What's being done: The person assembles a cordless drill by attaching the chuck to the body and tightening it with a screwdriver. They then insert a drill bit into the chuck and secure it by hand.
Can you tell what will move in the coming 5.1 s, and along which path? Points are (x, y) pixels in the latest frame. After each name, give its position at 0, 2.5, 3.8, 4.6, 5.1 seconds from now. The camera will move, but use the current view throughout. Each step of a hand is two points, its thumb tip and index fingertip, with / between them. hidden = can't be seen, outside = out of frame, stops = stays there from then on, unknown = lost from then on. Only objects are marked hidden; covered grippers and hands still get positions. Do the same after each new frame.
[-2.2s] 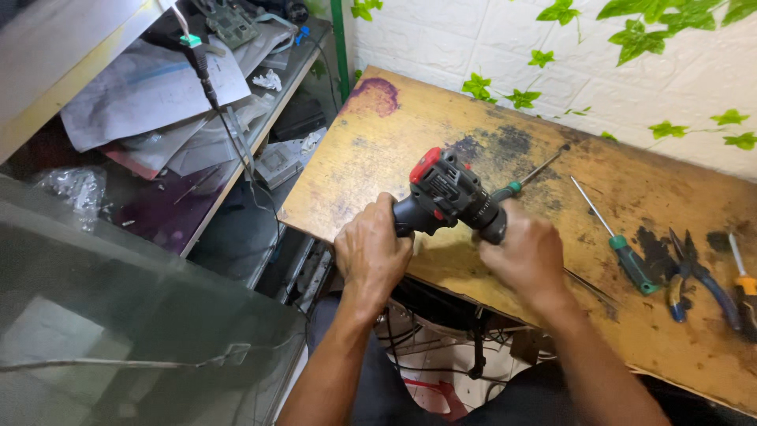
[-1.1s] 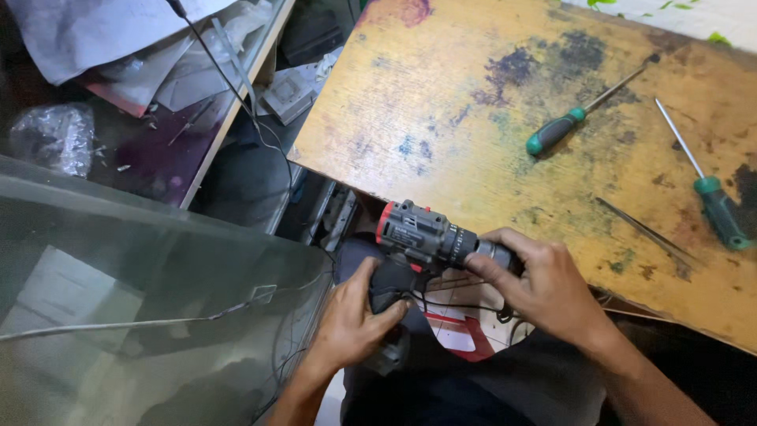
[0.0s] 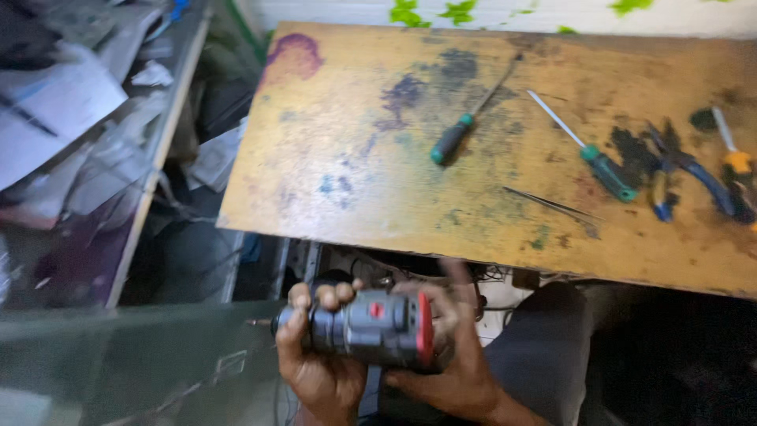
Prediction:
gray and red cordless drill: (373, 331) (304, 136) (373, 79) (362, 99) (362, 99)
left hand: (307, 319)/(313, 315) (215, 120)/(209, 105) (407, 106)/(345, 41) (394, 401)/(405, 382) (351, 342)/(378, 348)
right hand: (387, 385)/(445, 294) (616, 244)/(598, 222) unknown

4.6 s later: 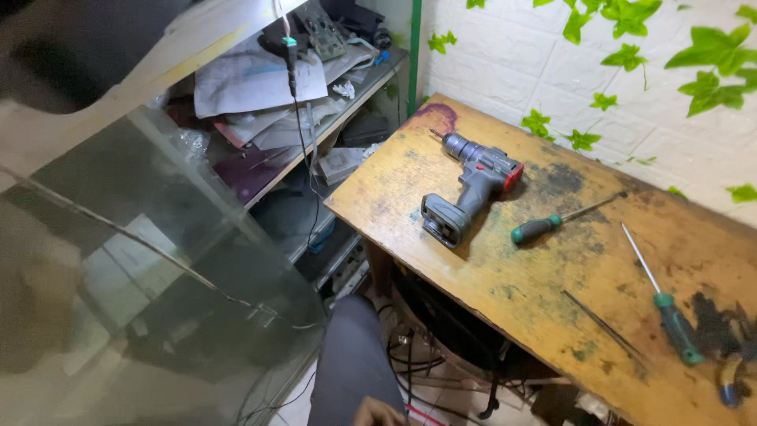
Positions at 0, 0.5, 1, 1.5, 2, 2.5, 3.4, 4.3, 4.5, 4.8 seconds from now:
gray and red cordless drill: (483, 180) (483, 180) (483, 180) (483, 180) (467, 167) (531, 304) (550, 311) (486, 221) stops
black battery pack with red button: hidden (386, 391) (391, 386) (378, 367) (343, 317) (376, 274) (428, 288) (437, 264) (435, 261) (436, 257)
left hand: outside/(389, 425) (371, 351)/(388, 371) (378, 352)/(403, 355) (364, 345)/(379, 330) (321, 295)/(337, 272) (359, 255)/(370, 225) (377, 229)/(408, 195) (358, 116)/(398, 134) (354, 122)/(399, 123) (380, 104)/(393, 140)

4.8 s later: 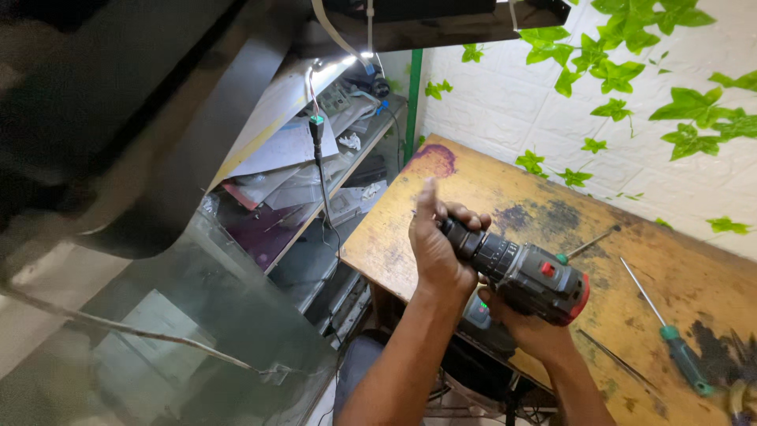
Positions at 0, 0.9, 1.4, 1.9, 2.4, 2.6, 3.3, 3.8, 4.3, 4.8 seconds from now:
black battery pack with red button: (485, 325) (497, 314) stops
left hand: (427, 189)/(440, 220) (437, 172)/(459, 211) (433, 174)/(459, 210) (431, 175)/(459, 210) (450, 169)/(464, 196) (451, 168)/(462, 192) (468, 170)/(462, 187) (470, 172)/(462, 186) stops
right hand: (485, 300)/(495, 315) (493, 288)/(505, 296) (494, 288)/(501, 293) (494, 288)/(501, 288) (494, 290)/(506, 292) (496, 290)/(509, 294) (496, 294)/(503, 299) (496, 292)/(507, 298) (496, 291)/(504, 292) (495, 291)/(507, 303)

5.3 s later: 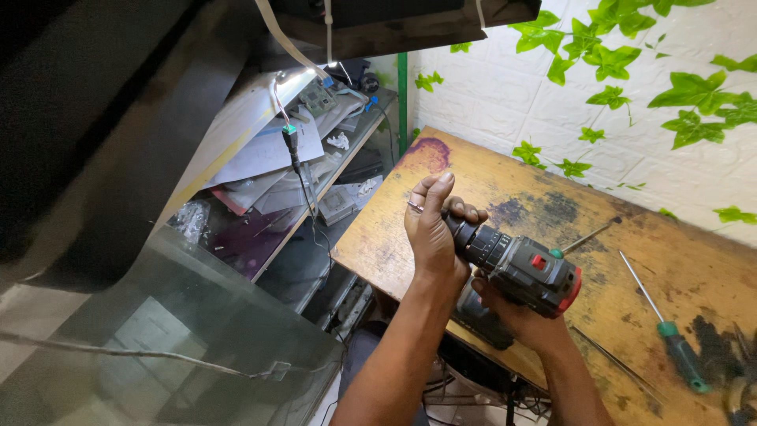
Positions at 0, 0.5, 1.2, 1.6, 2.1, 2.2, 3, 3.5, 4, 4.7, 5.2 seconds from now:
gray and red cordless drill: (517, 276) (509, 280) (511, 287) (516, 289) (517, 289) (515, 291) (517, 281) (521, 285) (499, 239) (515, 237) (513, 236)
black battery pack with red button: (479, 321) (471, 317) (474, 320) (479, 322) (482, 319) (486, 321) (482, 307) (474, 302) (495, 290) hidden hidden
left hand: (451, 183)/(440, 189) (457, 295)/(488, 232) (469, 271)/(479, 259) (486, 258)/(492, 251) (480, 280)/(485, 266) (482, 272)/(486, 260) (476, 278)/(515, 230) (510, 244)/(521, 202) (516, 263)/(502, 211) (540, 261)/(526, 211) (542, 251)/(519, 219)
right hand: (480, 290)/(492, 293) (474, 296)/(474, 280) (480, 300)/(482, 294) (478, 297)/(481, 292) (486, 301)/(490, 298) (486, 303)/(490, 300) (488, 291)/(494, 292) (484, 300)/(491, 274) (524, 282)/(522, 251) (507, 266)/(527, 216) (524, 257)/(533, 234)

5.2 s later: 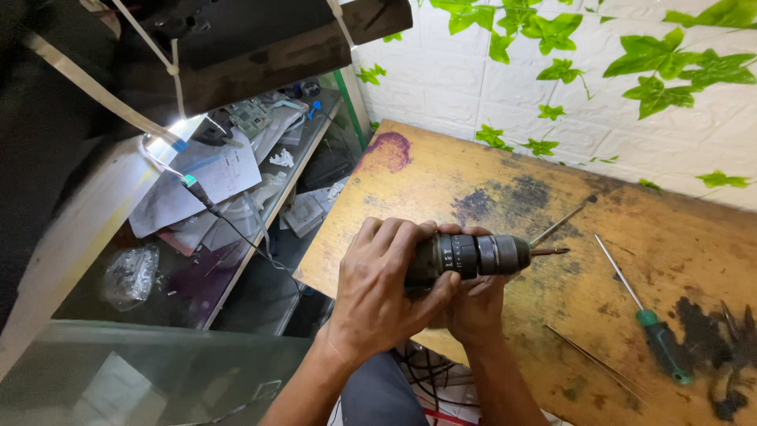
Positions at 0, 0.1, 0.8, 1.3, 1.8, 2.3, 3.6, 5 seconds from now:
gray and red cordless drill: (440, 259) (441, 261) (426, 262) (413, 259) (412, 269) (427, 261) stops
left hand: (457, 283)/(434, 247) (456, 283)/(434, 249) (437, 317)/(423, 239) (428, 297)/(403, 242) (429, 303)/(399, 244) (446, 310)/(444, 277) (450, 300)/(438, 279) (447, 301)/(393, 226)
right hand: (460, 275)/(472, 245) (466, 274)/(471, 247) (458, 304)/(459, 250) (457, 282)/(461, 271) (461, 278)/(458, 256) (493, 280)/(489, 244) (496, 284)/(505, 247) (462, 296)/(442, 241)

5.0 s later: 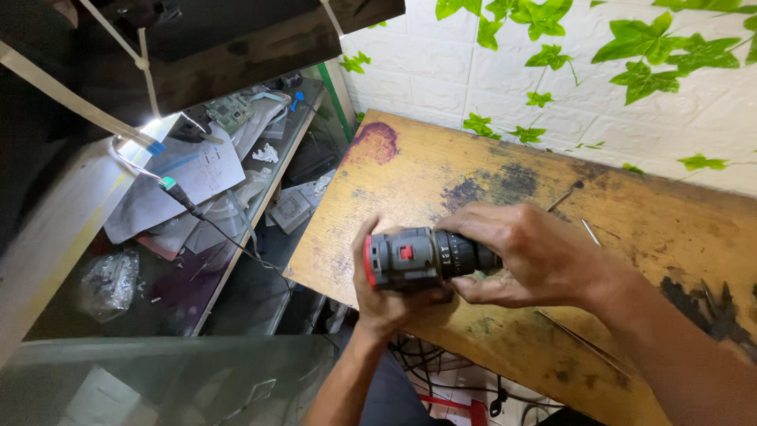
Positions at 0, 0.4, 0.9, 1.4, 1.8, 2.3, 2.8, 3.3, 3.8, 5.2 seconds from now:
gray and red cordless drill: (420, 259) (417, 233) (415, 242) (405, 252) (401, 264) (388, 363) (376, 385) (390, 390) (394, 416) (412, 395)
black battery pack with red button: hidden (428, 352) (414, 368) (406, 385) (399, 397) outside outside outside outside outside
left hand: (443, 296)/(384, 221) (419, 252)/(377, 212) (420, 254)/(376, 218) (408, 258)/(394, 227) (391, 269)/(396, 245) (377, 372)/(409, 309) (386, 385)/(411, 331) (354, 354)/(377, 319) (383, 400)/(408, 340) (387, 414)/(394, 342)
right hand: (458, 291)/(436, 236) (456, 249)/(442, 204) (442, 253)/(440, 222) (431, 275)/(434, 236) (431, 304)/(446, 240) (424, 376)/(423, 362) (394, 411)/(401, 402) outside/(405, 414) outside (395, 424)/(439, 387)

